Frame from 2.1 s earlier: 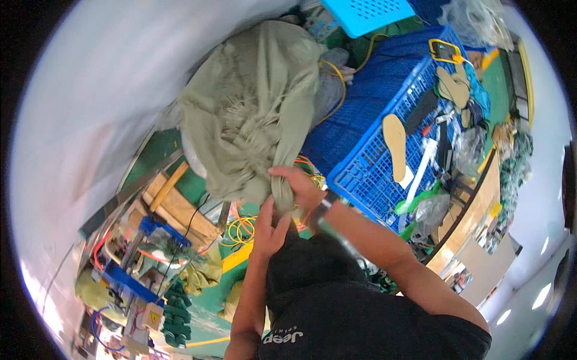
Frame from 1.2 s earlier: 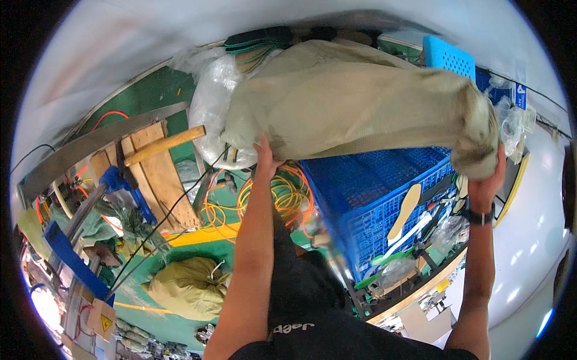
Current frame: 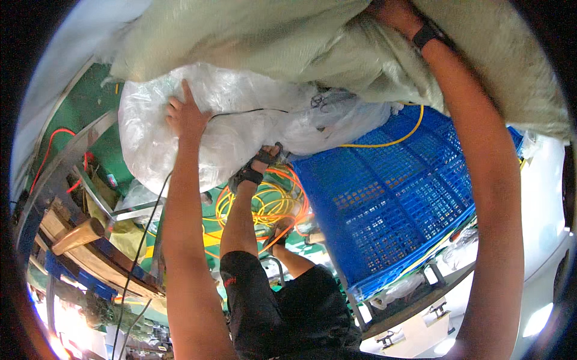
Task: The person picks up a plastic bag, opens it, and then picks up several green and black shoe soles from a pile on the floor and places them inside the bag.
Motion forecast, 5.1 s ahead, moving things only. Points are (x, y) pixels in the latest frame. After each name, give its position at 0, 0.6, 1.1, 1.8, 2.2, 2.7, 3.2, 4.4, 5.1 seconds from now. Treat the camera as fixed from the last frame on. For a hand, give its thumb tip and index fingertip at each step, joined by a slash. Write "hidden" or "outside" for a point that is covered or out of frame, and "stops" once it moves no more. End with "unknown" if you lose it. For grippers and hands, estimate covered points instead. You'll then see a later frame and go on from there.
khaki woven sack: (343, 45) (364, 68) (392, 107) stops
large clear plastic bag: (189, 130) (200, 195) (211, 294) outside outside outside hidden outside outside
left hand: (208, 112)/(184, 83) (198, 148)/(183, 136) (283, 258)/(276, 254) outside outside outside unknown
right hand: (349, 1)/outside (327, 155)/(367, 108) (251, 246)/(268, 201) (338, 304)/(338, 292) (326, 303)/(332, 296) (387, 223)/(387, 200) unknown

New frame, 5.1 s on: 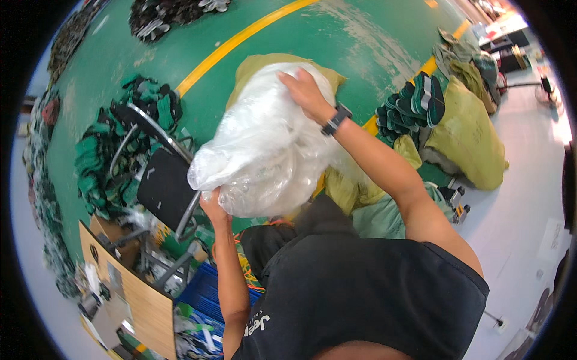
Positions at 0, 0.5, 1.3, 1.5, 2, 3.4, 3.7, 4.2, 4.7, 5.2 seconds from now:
large clear plastic bag: (266, 144) (277, 114) (280, 111) (285, 103) (297, 74) outside outside (156, 0) (97, 34) (77, 51)
small crumpled plastic bag: hidden hidden (355, 77) (377, 84) (419, 45) outside outside outside (113, 4) (77, 38)
bunch of white plastic bags: hidden hidden hidden hidden hidden hidden hidden outside (98, 32) (77, 52)
left hand: (218, 186)/(215, 178) (249, 131)/(250, 127) (255, 141)/(245, 140) (250, 125)/(243, 122) (266, 95)/(254, 89) outside (207, 16)/(200, 17) (130, 33)/(131, 36) (108, 52)/(106, 59) (84, 36)/(84, 41)
right hand: (282, 78)/(288, 82) (310, 140)/(317, 136) (369, 77)/(362, 78) (392, 87)/(386, 83) (431, 43)/(423, 36) outside outside outside (105, 9)/(104, 8) (71, 40)/(71, 40)

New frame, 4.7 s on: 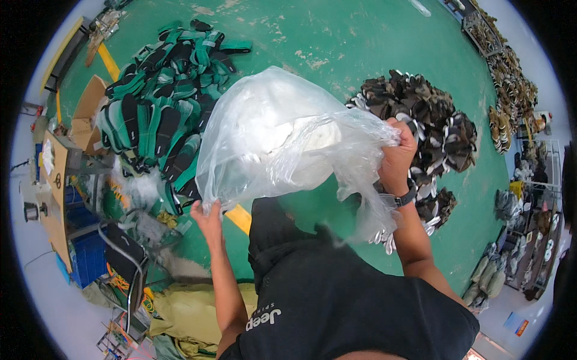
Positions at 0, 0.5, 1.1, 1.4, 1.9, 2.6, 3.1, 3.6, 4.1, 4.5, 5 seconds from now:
large clear plastic bag: (275, 135) (292, 17) outside outside outside outside (121, 4) (108, 11) (103, 14) (99, 16) hidden
small crumpled plastic bag: (370, 189) (348, 100) (303, 21) outside outside (127, 16) (120, 57) hidden hidden hidden (120, 62)
bunch of white plastic bags: (284, 130) (303, 102) (252, 49) (242, 27) (221, 3) outside (149, 30) (130, 51) (116, 61) (116, 57) (121, 51)
left hand: (213, 202)/(199, 200) (340, 24)/(336, 22) outside outside outside outside (114, 20)/(111, 25) (109, 7)/(109, 9) unknown
right hand: (377, 139)/(383, 136) outside outside outside outside outside outside outside/(119, 0) (126, 5)/(129, 6) (106, 10)/(107, 9) unknown

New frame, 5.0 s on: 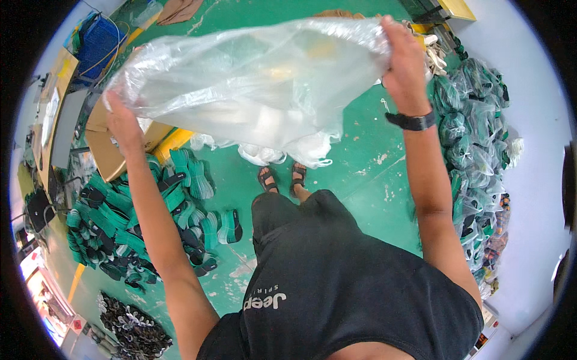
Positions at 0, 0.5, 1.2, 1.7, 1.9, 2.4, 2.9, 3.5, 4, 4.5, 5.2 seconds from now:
large clear plastic bag: (252, 81) (287, 108) (353, 116) (295, 155) (270, 172) (273, 247) (266, 323) (267, 333) (245, 353) (246, 329) (244, 311)
left hand: (113, 92)/(123, 89) (192, 73)/(199, 69) (295, 189)/(287, 165) (299, 242)/(302, 237) (270, 270)/(266, 262) (279, 314)/(268, 311) (290, 354)/outside (273, 357)/(272, 357) outside (270, 332)/(273, 329) (263, 332)/(265, 330)
right hand: (389, 25)/(378, 23) (361, 77)/(381, 49) (483, 78)/(482, 53) (317, 225)/(333, 201) (328, 224)/(328, 220) (324, 256)/(323, 253) (281, 341)/(281, 336) (244, 339)/(239, 338) (230, 355)/(227, 355) (225, 313)/(220, 313) (240, 235)/(221, 236)

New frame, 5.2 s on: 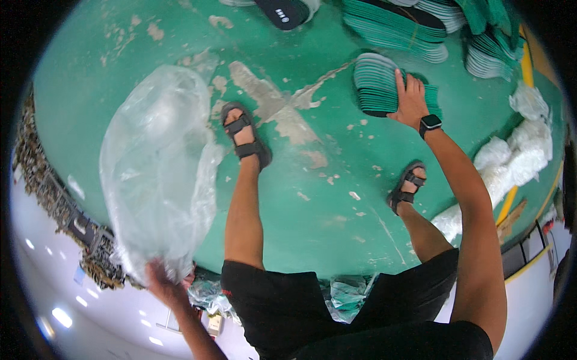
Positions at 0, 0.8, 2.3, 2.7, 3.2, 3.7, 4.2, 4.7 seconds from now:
large clear plastic bag: (160, 171) (150, 216) (145, 150) (175, 153) (158, 184) (138, 160) (141, 139) (135, 141)
bundle of green and black soles: (389, 88) (143, 169) (160, 102) (160, 102) (160, 102) (160, 102) hidden hidden
bundle of green and black soles: (287, 11) (287, 11) (287, 11) outside (293, 12) (192, 193) (191, 170) (191, 170)
left hand: (146, 265)/(151, 255) (176, 303)/(177, 295) (139, 266)/(127, 264) (207, 221)/(217, 227) (211, 273)/(195, 274) (228, 303)/(207, 283) (186, 253)/(194, 242) (173, 280)/(177, 268)
right hand: (393, 112)/(401, 70) (103, 209)/(118, 168) outside (256, 0)/outside (276, 25)/outside (192, 183)/(185, 160) outside unknown

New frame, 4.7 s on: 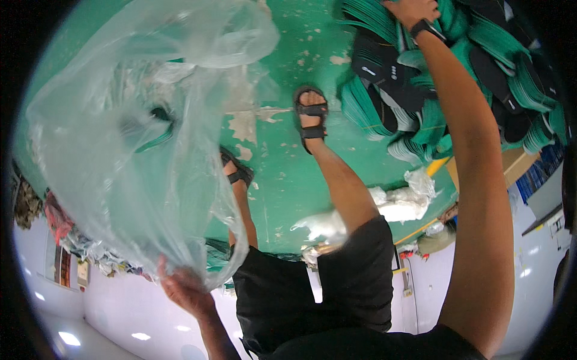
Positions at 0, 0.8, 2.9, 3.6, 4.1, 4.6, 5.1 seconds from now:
large clear plastic bag: (144, 126) (154, 147) (167, 169) (153, 178) (159, 194) (210, 120) (183, 185)
bundle of green and black soles: (403, 18) hidden (124, 122) hidden hidden hidden hidden
bundle of green and black soles: (362, 106) (362, 106) (362, 106) (195, 200) (136, 93) hidden hidden
bundle of green and black soles: (370, 18) (370, 18) (370, 18) (370, 18) (370, 18) (370, 18) (337, 188)
left hand: (169, 272)/(161, 257) (183, 280)/(183, 267) (205, 275)/(190, 265) (218, 286)/(209, 279) (237, 300)/(238, 301) (218, 293)/(226, 282) (234, 285)/(259, 278)
right hand: (385, 0)/outside (134, 163)/(128, 151) (360, 139)/(388, 116) (223, 222)/(202, 183) (157, 126)/(143, 105) (383, 43)/(408, 15) (377, 202)/(367, 158)

